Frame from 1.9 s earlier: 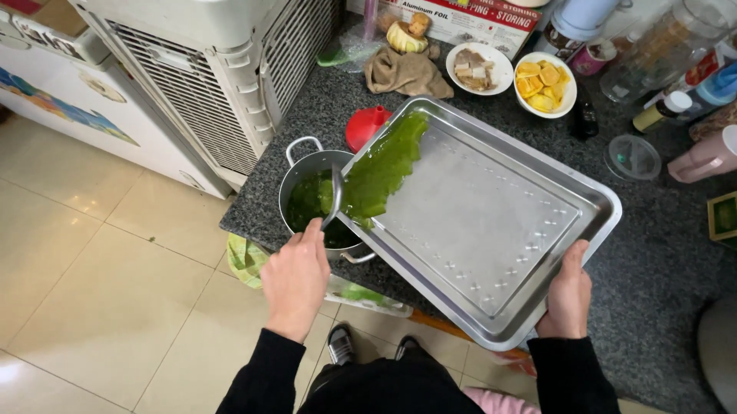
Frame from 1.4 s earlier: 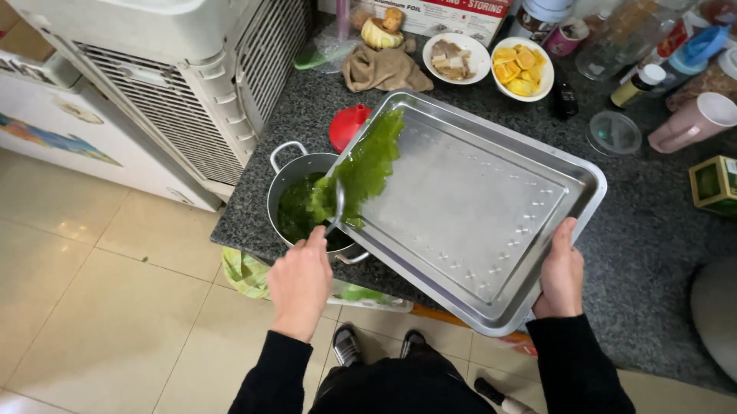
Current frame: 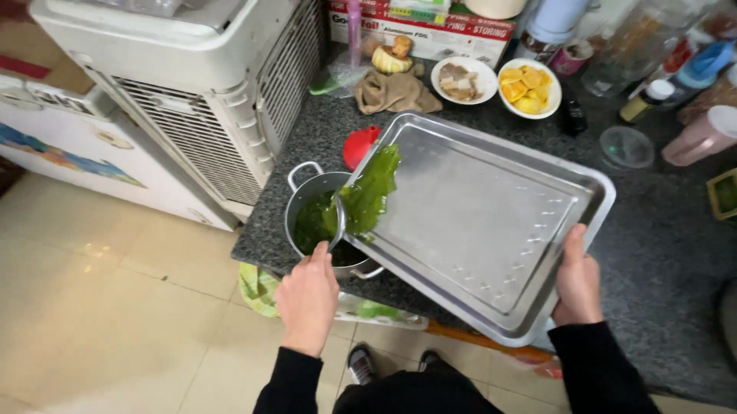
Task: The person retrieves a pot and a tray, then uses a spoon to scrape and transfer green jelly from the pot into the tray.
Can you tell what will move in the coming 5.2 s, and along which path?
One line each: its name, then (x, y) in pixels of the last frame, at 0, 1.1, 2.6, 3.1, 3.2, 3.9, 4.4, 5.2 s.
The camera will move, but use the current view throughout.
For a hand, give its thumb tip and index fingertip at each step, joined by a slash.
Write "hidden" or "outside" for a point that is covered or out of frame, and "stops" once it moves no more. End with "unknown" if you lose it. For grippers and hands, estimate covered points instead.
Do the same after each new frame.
rectangular metal tray: (474, 224) (472, 221) (474, 218) (480, 219) (478, 219) (487, 209) (492, 192) (495, 169)
large metal spoon: (339, 230) (338, 231) (357, 229) (335, 183) (344, 160) (319, 230) (342, 181) (356, 234)
left hand: (326, 258)/(324, 243) (327, 261)/(327, 249) (345, 260)/(346, 249) (328, 205)/(328, 197) (340, 178)/(344, 171) (313, 254)/(318, 243) (331, 206)/(332, 193) (346, 257)/(344, 243)
right hand: (577, 225)/(549, 243) (572, 215)/(550, 242) (584, 217)/(555, 243) (595, 223)/(556, 248) (593, 226)/(554, 246) (597, 233)/(562, 235) (600, 226)/(574, 255) (610, 235)/(605, 276)

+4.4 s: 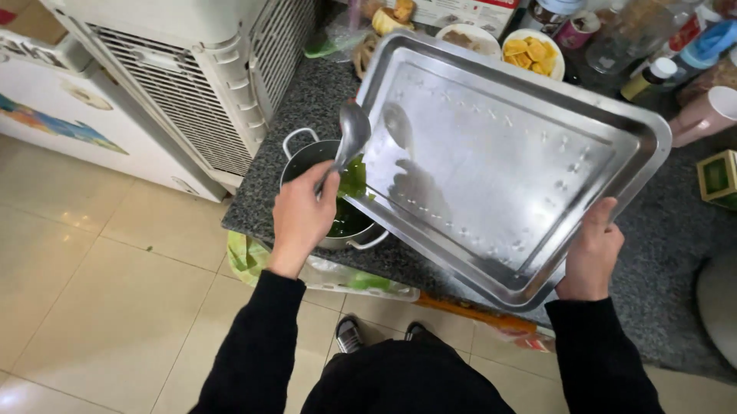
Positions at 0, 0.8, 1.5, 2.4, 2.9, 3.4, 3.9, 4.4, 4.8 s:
rectangular metal tray: (497, 164) (505, 138) (493, 160) (510, 159) (516, 174) (494, 203) (510, 212) (483, 243) (422, 182)
large metal spoon: (344, 149) (358, 205) (312, 177) (309, 206) (313, 202) (313, 203) (379, 205) (413, 241) (337, 181)
left hand: (333, 175)/(333, 162) (347, 227)/(345, 213) (307, 202)/(307, 188) (304, 224)/(304, 215) (307, 222)/(305, 215) (308, 223)/(305, 214) (358, 240)/(365, 215) (385, 288)/(389, 253) (281, 271)/(233, 256)
right hand: (605, 199)/(575, 228) (620, 205)/(608, 247) (603, 222)/(606, 269) (618, 228)/(611, 273) (626, 231)/(598, 273) (630, 262)/(578, 263) (650, 280)/(586, 266) (627, 274)/(566, 270) (545, 208)/(500, 205)

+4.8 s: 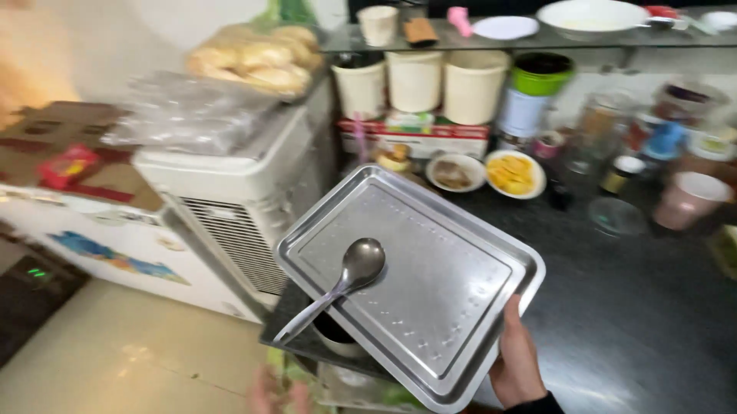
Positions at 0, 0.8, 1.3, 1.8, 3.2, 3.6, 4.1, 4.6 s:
rectangular metal tray: (410, 282) (244, 313) (219, 380) (266, 358) (341, 323) (344, 308) (341, 296) (341, 296)
large metal spoon: (340, 287) (177, 337) outside (214, 384) (301, 301) (313, 283) (311, 267) (311, 267)
small two-handled metal pot: (340, 334) (340, 334) (365, 290) (450, 332) (512, 323) (516, 324) (517, 317) (518, 301)
left hand: (302, 378)/(261, 365) (238, 383)/(235, 385) outside outside (282, 355)/(275, 342) (281, 323)/(276, 307) (304, 312)/(292, 296) (387, 340)/(377, 322)
right hand: (514, 294)/(483, 296) (402, 304)/(420, 293) (390, 336)/(380, 339) (495, 398)/(486, 394) (550, 395)/(533, 388) (555, 392)/(535, 390) (548, 389)/(527, 378) (556, 363)/(534, 358)

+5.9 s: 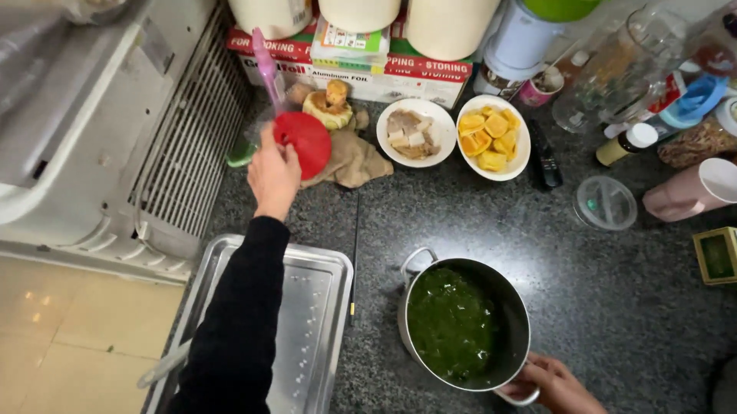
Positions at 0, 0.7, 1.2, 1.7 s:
small two-handled metal pot: (464, 325) (463, 317) (411, 219) (362, 195)
black chopstick with gold tip: (355, 253) (381, 264) (240, 305) (159, 357)
left hand: (290, 149)/(281, 132) (384, 244)/(375, 247) (228, 304)/(229, 303) (174, 356)/(180, 361)
right hand: (505, 365)/(500, 370) (512, 367)/(492, 359) (455, 255)/(441, 249) (420, 227)/(402, 229)

